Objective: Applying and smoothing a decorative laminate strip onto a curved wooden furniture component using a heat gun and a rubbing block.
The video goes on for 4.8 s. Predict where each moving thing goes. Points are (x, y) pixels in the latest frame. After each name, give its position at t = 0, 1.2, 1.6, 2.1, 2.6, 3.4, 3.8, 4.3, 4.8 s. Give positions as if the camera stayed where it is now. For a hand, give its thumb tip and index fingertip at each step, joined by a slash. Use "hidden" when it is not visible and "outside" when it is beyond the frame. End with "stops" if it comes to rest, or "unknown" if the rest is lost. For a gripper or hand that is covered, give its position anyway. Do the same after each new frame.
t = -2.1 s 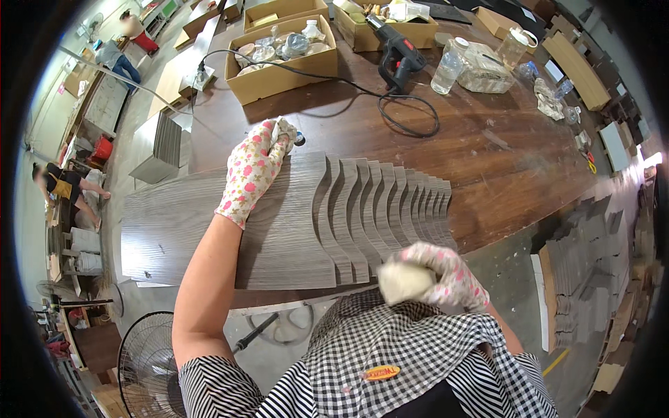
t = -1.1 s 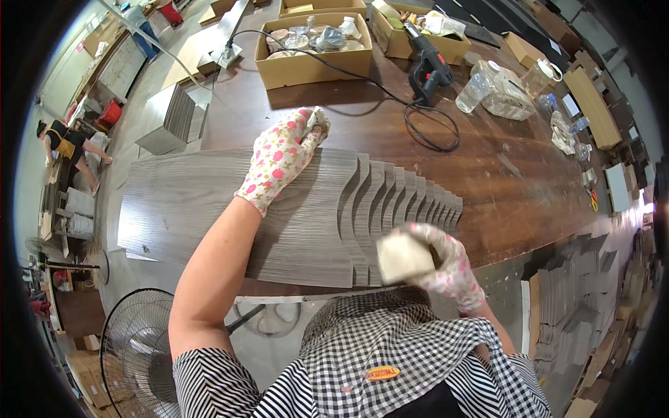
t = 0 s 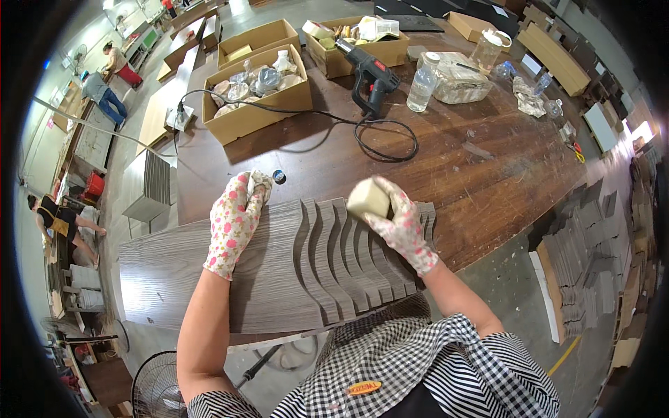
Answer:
cream rubbing block: (368, 200) (358, 191) (358, 188) (375, 282) (378, 269) (404, 284) (390, 184) (400, 253) (408, 197)
crumpled stained white rag: (259, 184) (266, 179) (267, 175) (265, 172) (252, 181) (247, 186) (247, 185) (242, 184) (250, 181)
left hand: (260, 189)/(251, 180) (265, 184)/(258, 174) (267, 183)/(262, 175) (265, 178)/(260, 173) (254, 183)/(248, 177) (246, 190)/(240, 182) (249, 187)/(243, 180) (243, 187)/(233, 178) (252, 187)/(242, 176)
right hand: (364, 217)/(377, 178) (358, 209)/(366, 169) (357, 208)/(365, 163) (376, 304)/(381, 258) (379, 285)/(380, 249) (410, 299)/(402, 266) (388, 198)/(398, 166) (400, 272)/(396, 231) (407, 214)/(419, 176)

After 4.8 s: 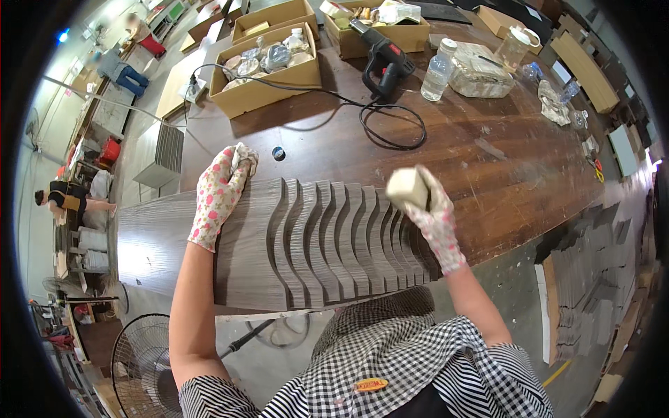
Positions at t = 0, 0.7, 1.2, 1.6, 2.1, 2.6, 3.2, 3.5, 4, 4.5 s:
cream rubbing block: (407, 188) (397, 260) (415, 297) (390, 215) (404, 192) (415, 176) (426, 185) (419, 229) (424, 244) (430, 254)
crumpled stained white rag: (245, 157) (237, 160) (231, 156) (229, 161) (233, 162) (226, 165) (222, 163) (218, 168) (215, 167) (219, 158)
left hand: (245, 162)/(238, 151) (238, 163)/(228, 151) (231, 160)/(216, 146) (227, 167)/(219, 154) (234, 165)/(233, 155) (224, 167)/(219, 156) (227, 167)/(217, 157) (221, 169)/(209, 160) (214, 169)/(205, 159) (220, 160)/(206, 149)
right hand: (403, 206)/(421, 168) (402, 273)/(394, 240) (421, 310)/(411, 273) (385, 233)/(402, 194) (397, 203)/(422, 172) (409, 185)/(427, 159) (422, 193)/(437, 168) (416, 240)/(422, 210) (428, 257)/(426, 229) (440, 263)/(427, 239)

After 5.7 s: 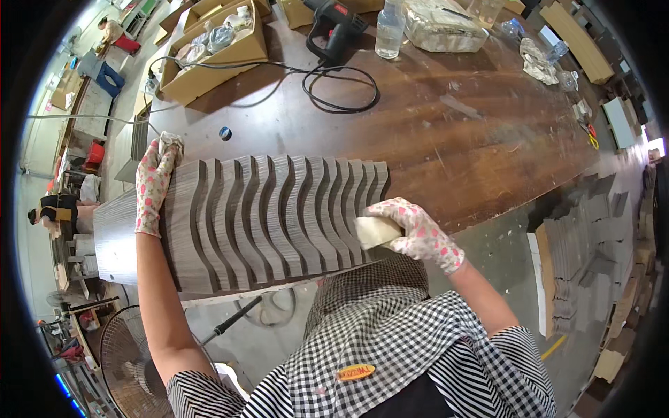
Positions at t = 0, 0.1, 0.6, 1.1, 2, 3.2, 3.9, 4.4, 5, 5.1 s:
cream rubbing block: (376, 231) (382, 259) (352, 185) (354, 220) (352, 204) (332, 183) (394, 162) (391, 164) (394, 183) (389, 180)
right hand: (386, 249)/(367, 223) (395, 268)/(377, 243) (354, 203)/(361, 167) (367, 232)/(350, 201) (359, 220)/(346, 183) (337, 201)/(334, 163) (392, 178)/(400, 145) (390, 176)/(398, 146) (390, 198)/(399, 169) (388, 196)/(396, 167)

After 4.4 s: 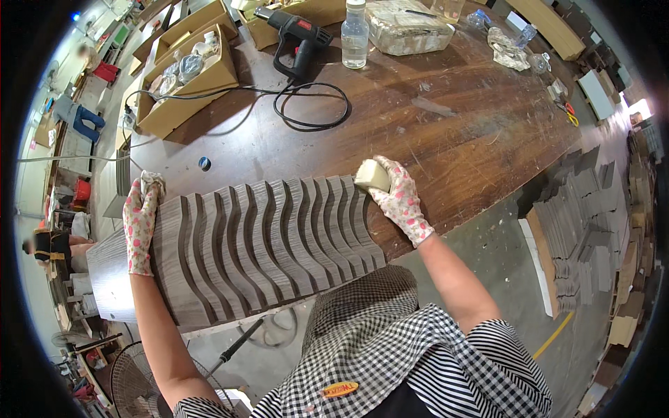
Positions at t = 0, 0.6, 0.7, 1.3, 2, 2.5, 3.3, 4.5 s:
cream rubbing block: (372, 176) (375, 196) (369, 195) (395, 268) (394, 286) (376, 231) (267, 177) (278, 136)
crumpled stained white rag: (153, 185) (152, 184) (151, 183) (151, 183) (155, 180) (155, 179) (170, 175) (148, 198)
left hand: (153, 187)/(143, 178) (152, 187)/(143, 179) (151, 185)/(142, 178) (151, 186)/(144, 179) (155, 184)/(144, 175) (154, 182)/(145, 177) (165, 181)/(160, 172) (149, 201)/(137, 197)
right hand: (372, 187)/(377, 157) (375, 209)/(381, 179) (372, 207)/(378, 177) (410, 269)/(389, 250) (411, 285)/(388, 265) (396, 241)/(390, 196) (327, 173)/(338, 135) (282, 201)/(272, 159)

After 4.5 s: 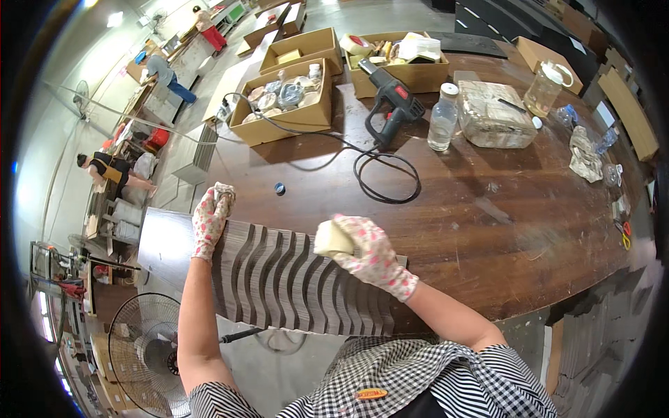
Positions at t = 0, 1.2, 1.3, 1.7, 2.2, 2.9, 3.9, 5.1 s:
cream rubbing block: (334, 239) (557, 213) (583, 212) (622, 205) (621, 200) (626, 203) stops
black heat gun: (395, 99) (395, 99) (395, 99) (395, 99) (395, 99) (395, 99) (391, 97) (436, 238)
crumpled stained white rag: (224, 194) (183, 181) (257, 175) (475, 211) (479, 226) (213, 244) (231, 201) (243, 188)
left hand: (223, 198)/(214, 189) (191, 189)/(201, 179) (246, 182)/(257, 173) (481, 210)/(471, 198) (488, 226)/(474, 215) (211, 247)/(210, 223) (234, 204)/(228, 194) (242, 189)/(239, 180)
right hand: (332, 254)/(337, 219) (552, 214)/(557, 204) (578, 209)/(582, 203) (624, 200)/(630, 202) (625, 195)/(630, 193) (453, 179)/(446, 169) (390, 117)/(397, 119) (455, 259)/(466, 252)

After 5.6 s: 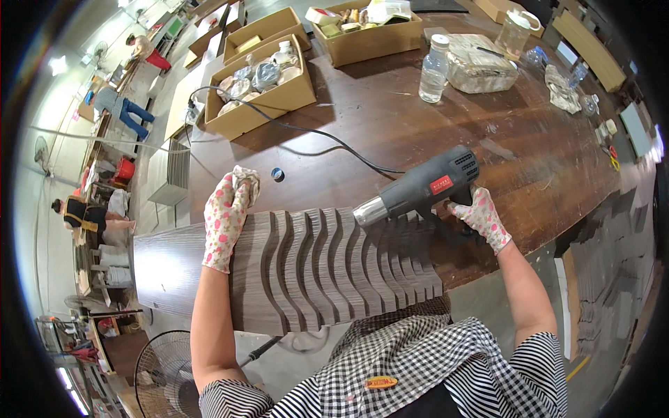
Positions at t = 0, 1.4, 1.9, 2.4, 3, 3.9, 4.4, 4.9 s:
crumpled stained white rag: (246, 182) (239, 186) (230, 180) stops
left hand: (244, 183)/(238, 177) (237, 184)/(233, 179) (228, 179)/(229, 173) (229, 180)/(226, 173) stops

